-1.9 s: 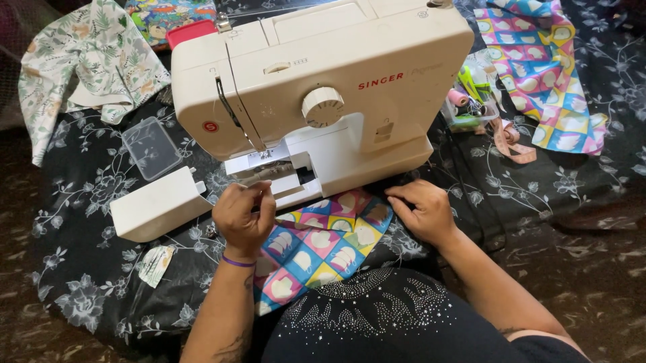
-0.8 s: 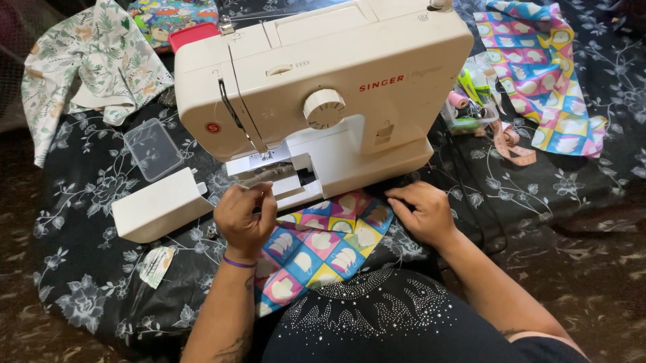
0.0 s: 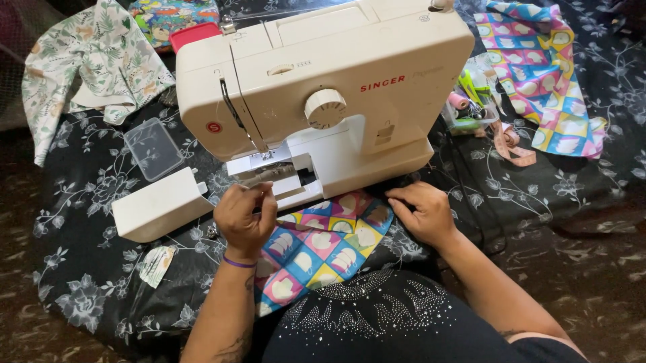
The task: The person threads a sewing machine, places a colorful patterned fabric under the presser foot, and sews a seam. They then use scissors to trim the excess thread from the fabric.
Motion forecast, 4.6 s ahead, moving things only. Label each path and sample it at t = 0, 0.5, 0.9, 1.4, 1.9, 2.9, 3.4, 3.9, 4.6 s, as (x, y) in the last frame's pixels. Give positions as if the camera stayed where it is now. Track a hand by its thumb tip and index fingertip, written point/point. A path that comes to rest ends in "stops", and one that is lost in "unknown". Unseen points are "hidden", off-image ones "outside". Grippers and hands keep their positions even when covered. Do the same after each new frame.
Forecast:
left hand: (267, 190)/(269, 187) (266, 190)/(268, 188) (266, 191)/(268, 188) (266, 192)/(268, 192) (268, 192)/(271, 191) (272, 198)/(276, 195) (278, 201)/(282, 197) (277, 199)/(278, 196) (263, 227)/(286, 211)
right hand: (389, 197)/(386, 195) (389, 198)/(386, 194) (389, 198)/(386, 193) (389, 200)/(386, 196) (432, 151)/(432, 150) (443, 8)/outside (438, 10)/(429, 6) outside (273, 266)/(262, 259)

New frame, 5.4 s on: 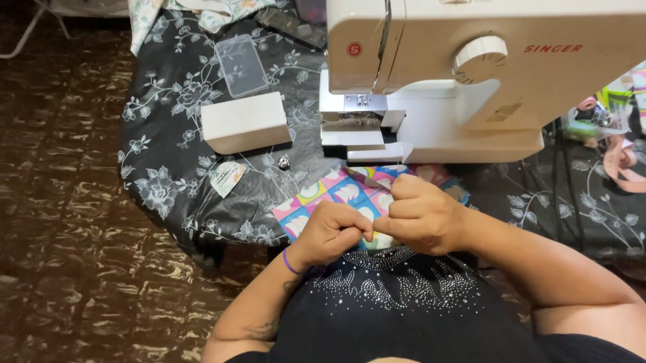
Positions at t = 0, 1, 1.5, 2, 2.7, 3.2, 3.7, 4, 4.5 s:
metal bobbin: hidden hidden hidden (340, 187) (349, 165) (351, 165) (344, 164) hidden hidden
metal bobbin case: (284, 162) (284, 162) (284, 162) (284, 162) (294, 163) (348, 170) (340, 167) (349, 176) (360, 175)
left hand: (362, 231)/(374, 239) (331, 165)/(333, 156) (329, 162)/(329, 158) (326, 161)/(322, 155) (296, 166)/(298, 154) (350, 176)/(344, 161) (340, 169)/(337, 160) (359, 185)/(346, 165) (367, 178)/(361, 167)
right hand: (394, 231)/(375, 229) (362, 195)/(358, 193) (334, 180)/(337, 175) (339, 183)/(335, 177) (352, 173)/(352, 158) (354, 174)/(352, 166) (347, 176)/(346, 164) (378, 160)/(374, 152) (374, 166)/(368, 165)

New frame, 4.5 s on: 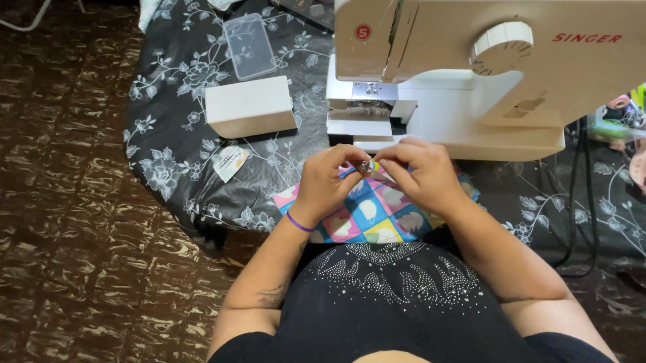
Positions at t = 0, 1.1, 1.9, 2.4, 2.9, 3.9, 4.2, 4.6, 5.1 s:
metal bobbin case: (366, 167) (364, 170) (371, 162) (374, 152) (378, 146) hidden hidden hidden hidden
left hand: (373, 171)/(368, 159) (374, 177)/(362, 167) (377, 171)/(370, 153) (374, 153)/(374, 158) (373, 145)/(372, 151) (375, 107)/(369, 111) (376, 106)/(370, 112) (375, 107)/(370, 112) (366, 101)/(358, 110)
right hand: (382, 159)/(375, 157) (391, 173)/(379, 186) (379, 162)/(367, 137) (381, 149)/(371, 140) (385, 139)/(375, 129) stops

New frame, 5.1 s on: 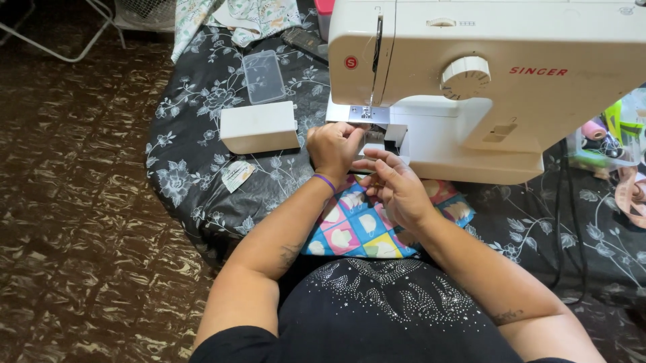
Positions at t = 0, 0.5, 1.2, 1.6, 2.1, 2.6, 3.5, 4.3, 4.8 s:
left hand: (361, 129)/(354, 136) (362, 134)/(354, 137) (367, 138)/(381, 140) (381, 186)/(374, 192) (304, 42)/(316, 51) (330, 136)/(331, 145) (346, 75)/(365, 70) (350, 183)/(373, 172) (338, 120)/(340, 122)
right hand: (379, 161)/(365, 151) (357, 189)/(352, 174) (371, 204)/(369, 191) (412, 154)/(398, 143) (389, 174)/(376, 168) (368, 186)/(354, 184) (391, 182)/(391, 162) (420, 167)/(421, 151) (403, 111)/(400, 119)

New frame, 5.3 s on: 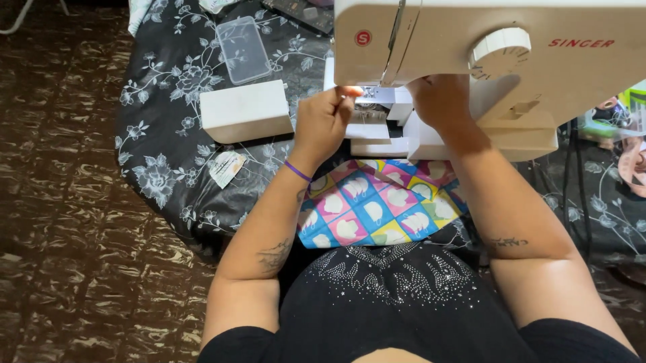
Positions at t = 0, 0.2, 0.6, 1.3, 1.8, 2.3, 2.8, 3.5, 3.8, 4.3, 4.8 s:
white sewing thread: hidden hidden hidden hidden hidden (369, 90) (368, 87) (384, 92) (387, 94) (380, 96) (373, 109)
left hand: (350, 95)/(362, 98) (357, 101)/(366, 97) (333, 93)/(336, 109) (340, 91)/(341, 87) (340, 95)/(353, 87) (348, 95)/(350, 90) (346, 92)/(351, 87) (369, 108)/(362, 114) (369, 110)/(363, 114) (367, 109)/(358, 118) (365, 120)/(358, 129)
right hand: (421, 85)/(433, 94) (418, 90)/(429, 106) (438, 89)/(425, 99) (421, 88)/(417, 99) (429, 85)/(427, 98) (423, 76)/(412, 69) (419, 73)/(414, 64) (416, 78)/(417, 60) (421, 73)/(423, 56) (409, 78)/(415, 67) (382, 114)/(374, 110)

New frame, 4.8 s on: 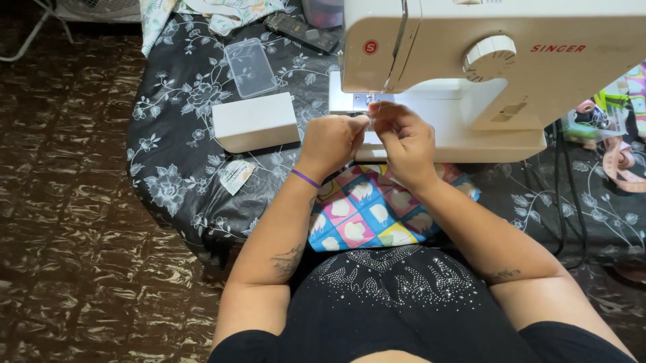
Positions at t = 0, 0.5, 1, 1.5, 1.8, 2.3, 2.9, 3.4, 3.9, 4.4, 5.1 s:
white sewing thread: (370, 118) (378, 138) (379, 147) (380, 147) (386, 149) (392, 142) (376, 174) (383, 173) (363, 172) (359, 166) (364, 169)
left hand: (363, 129)/(357, 138) (373, 147)/(378, 148) (371, 139)/(372, 135) (370, 137)/(370, 131) (384, 160)/(387, 137) (380, 140)/(380, 141) (366, 180)/(367, 183) (379, 182)/(378, 183) (354, 180)/(356, 182) (351, 180)/(348, 180) (357, 182)/(354, 183)
right hand: (379, 121)/(372, 118) (383, 144)/(378, 136) (387, 163)/(386, 163) (392, 161)/(391, 163) (391, 150)/(390, 152) (406, 155)/(406, 146) (591, 108)/(596, 102) (579, 103)/(624, 93) (625, 129)/(613, 114) (385, 191)/(378, 214) (387, 191)/(390, 212)

